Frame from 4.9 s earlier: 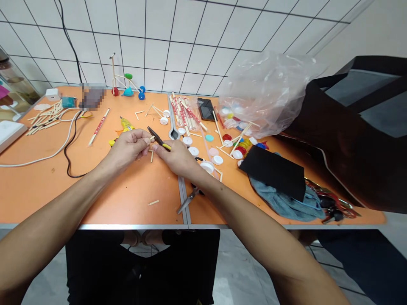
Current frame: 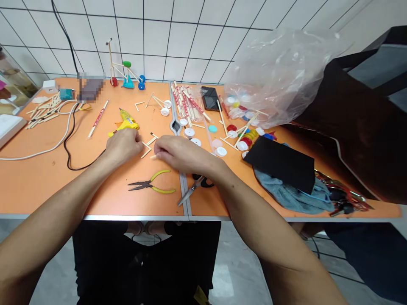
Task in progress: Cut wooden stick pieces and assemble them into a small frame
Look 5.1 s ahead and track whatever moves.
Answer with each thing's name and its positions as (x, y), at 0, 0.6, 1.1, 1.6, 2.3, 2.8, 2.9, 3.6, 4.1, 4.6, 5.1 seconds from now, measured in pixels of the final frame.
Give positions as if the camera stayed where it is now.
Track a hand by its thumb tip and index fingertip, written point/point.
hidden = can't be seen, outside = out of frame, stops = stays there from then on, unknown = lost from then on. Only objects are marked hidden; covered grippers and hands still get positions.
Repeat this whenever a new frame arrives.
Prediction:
small wooden stick frame: (148, 146) (144, 122) (142, 113) (140, 109) (138, 104) (143, 109) (144, 109) stops
short wooden stick piece: (154, 157) (155, 137) hidden hidden (156, 134) (157, 128) stops
left hand: (138, 147)/(137, 148) (139, 130)/(134, 123) (143, 123)/(137, 122) (142, 121)/(135, 118) (143, 118)/(134, 117) (149, 123)/(140, 122) (150, 124)/(140, 122) stops
right hand: (161, 150)/(159, 157) (156, 140)/(157, 134) (160, 148)/(155, 154) (146, 159)/(142, 166) (143, 131)/(154, 136) (148, 127)/(154, 128) (148, 127)/(153, 129) (147, 127)/(153, 131) stops

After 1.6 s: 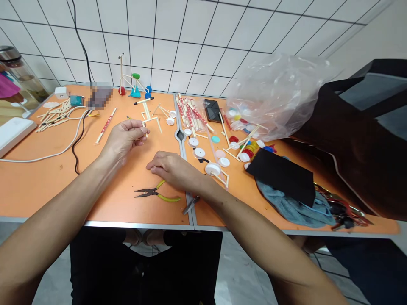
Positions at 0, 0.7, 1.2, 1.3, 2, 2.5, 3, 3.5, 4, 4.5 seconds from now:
left hand: (150, 130)/(143, 127) (152, 127)/(143, 126) (157, 132)/(148, 131) stops
right hand: (151, 167)/(147, 173) (151, 140)/(160, 144) (157, 137)/(160, 137) (157, 136)/(160, 138) (155, 136)/(159, 139) stops

